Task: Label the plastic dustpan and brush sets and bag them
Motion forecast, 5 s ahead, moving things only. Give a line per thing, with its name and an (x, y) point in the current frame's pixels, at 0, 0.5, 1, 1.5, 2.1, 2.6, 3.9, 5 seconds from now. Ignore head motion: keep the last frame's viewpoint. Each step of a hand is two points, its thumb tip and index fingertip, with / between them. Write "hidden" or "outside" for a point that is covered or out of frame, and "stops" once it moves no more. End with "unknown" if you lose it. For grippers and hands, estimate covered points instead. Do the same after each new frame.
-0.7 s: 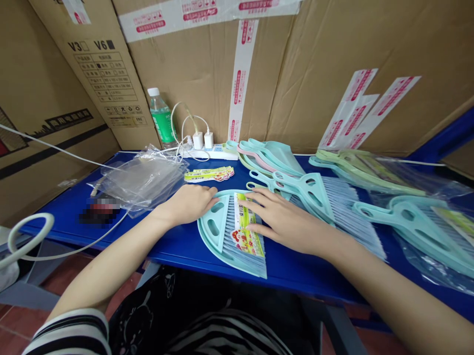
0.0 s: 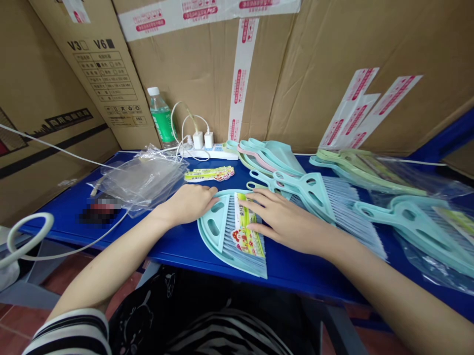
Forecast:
left hand: (217, 199)/(208, 202) (218, 200)/(209, 202) (218, 200)/(209, 201) (218, 200)/(209, 201) (218, 199)/(209, 202) (217, 200)/(209, 201) (172, 177)/(169, 180) (161, 175)/(166, 171)
right hand: (246, 225)/(237, 206) (246, 225)/(237, 205) (246, 225)/(237, 206) (246, 225)/(237, 205) (243, 237)/(233, 221) (247, 260)/(233, 220) (243, 230)/(238, 207) (243, 231)/(241, 205)

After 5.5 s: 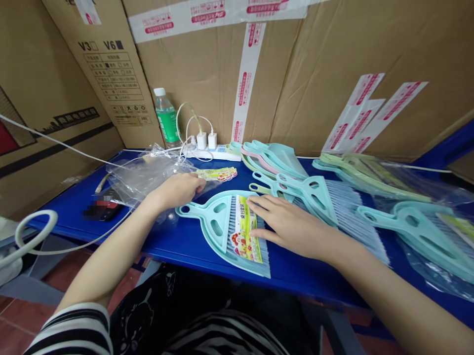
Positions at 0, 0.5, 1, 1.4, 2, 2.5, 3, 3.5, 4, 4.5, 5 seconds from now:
clear plastic bag: (150, 184) (149, 185) (152, 189) (156, 196) (167, 206) (172, 210) (178, 205) (181, 207) (188, 207) (188, 206) (182, 209)
left hand: (190, 189)/(198, 193) (184, 191)/(178, 182) (181, 194)/(176, 186) (176, 198)/(175, 197) (191, 190)/(182, 197) (199, 193)/(191, 199) (207, 190)/(208, 197) (202, 197)/(201, 205) (216, 200)/(219, 207) (209, 204)/(216, 205) (206, 202)/(207, 195)
right hand: (246, 230)/(242, 205) (245, 230)/(242, 207) (246, 230)/(241, 207) (247, 230)/(242, 208) (247, 230)/(242, 207) (247, 229)/(241, 208) (246, 229)/(242, 208) (247, 230)/(243, 205) (247, 228)/(243, 205) (248, 231)/(240, 206) (244, 291)/(235, 251)

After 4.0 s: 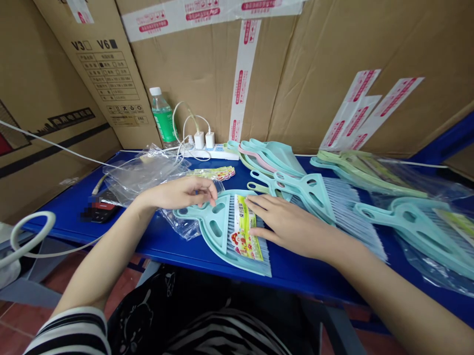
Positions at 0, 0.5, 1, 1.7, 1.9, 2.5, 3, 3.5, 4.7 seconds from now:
mint dustpan and brush set: (228, 227) (228, 227) (228, 224) (225, 213) (225, 210) (228, 200) (228, 202) (228, 199) (221, 206)
yellow-green label card: (247, 228) (246, 228) (245, 225) (246, 215) (245, 212) (248, 204) (248, 205) (249, 202) (238, 210)
clear plastic bag: (185, 207) (186, 206) (180, 210) (177, 211) (179, 207) (183, 200) (189, 206) (189, 205) (198, 210)
left hand: (213, 200)/(216, 207) (207, 204)/(214, 205) (203, 202)/(205, 195) (193, 193)/(202, 188) (196, 189)/(204, 182) (185, 162)/(185, 165) (186, 186)/(188, 190) (180, 186)/(175, 193) (181, 194)/(178, 199)
right hand: (245, 228)/(241, 204) (246, 230)/(238, 205) (243, 291)/(233, 251) (236, 251)/(234, 258) (235, 246)/(232, 255) (241, 236)/(237, 248) (241, 237)/(239, 249) (246, 232)/(239, 244) (226, 238)/(226, 244)

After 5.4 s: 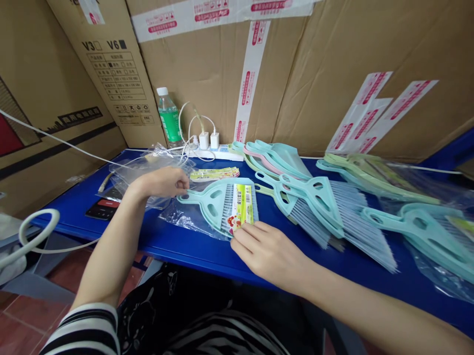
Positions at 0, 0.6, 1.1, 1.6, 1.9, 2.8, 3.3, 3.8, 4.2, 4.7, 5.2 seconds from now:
mint dustpan and brush set: (224, 203) (207, 209) (210, 211) (213, 217) (213, 216) (209, 211) (212, 210) (213, 209) stops
yellow-green label card: (241, 209) (221, 214) (218, 219) (220, 228) (221, 228) (216, 225) stops
clear plastic bag: (201, 207) (203, 214) (210, 218) (215, 229) (215, 228) (215, 227) (217, 226) stops
left hand: (182, 192)/(182, 197) (170, 188)/(180, 192) (173, 183)/(189, 187) (184, 181)/(200, 186) (185, 177)/(194, 179) (183, 176)/(187, 172) (191, 178)/(199, 178) (190, 179)/(199, 181) (190, 180)/(202, 178) (192, 181)/(205, 176) (196, 179)/(204, 180)
right hand: (238, 237)/(239, 250) (237, 249)/(237, 245) (233, 254)/(240, 263) (253, 216)/(245, 208) (266, 213)/(246, 202) (266, 220)/(244, 203) (266, 220)/(244, 209) (267, 222)/(244, 208) (268, 225)/(244, 210) (266, 229)/(241, 208) (262, 226)/(242, 210)

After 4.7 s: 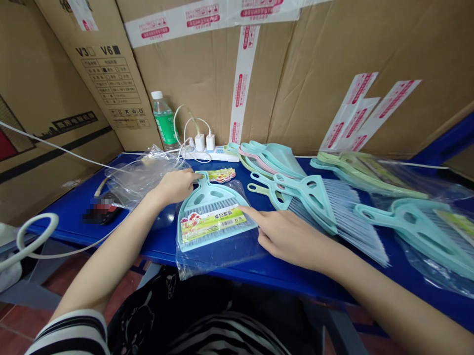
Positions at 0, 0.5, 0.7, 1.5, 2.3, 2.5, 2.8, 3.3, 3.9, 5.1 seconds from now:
left hand: (188, 184)/(201, 178) (192, 181)/(201, 182) (192, 182)/(203, 180) (197, 182)/(204, 181) (198, 183)/(208, 182) (198, 183)/(207, 183) (199, 184)/(207, 186) (201, 185)/(207, 189) (200, 188)/(208, 185) (201, 189)/(207, 185)
right hand: (262, 228)/(238, 209) (257, 225)/(238, 211) (260, 227)/(239, 213) (264, 228)/(246, 216) stops

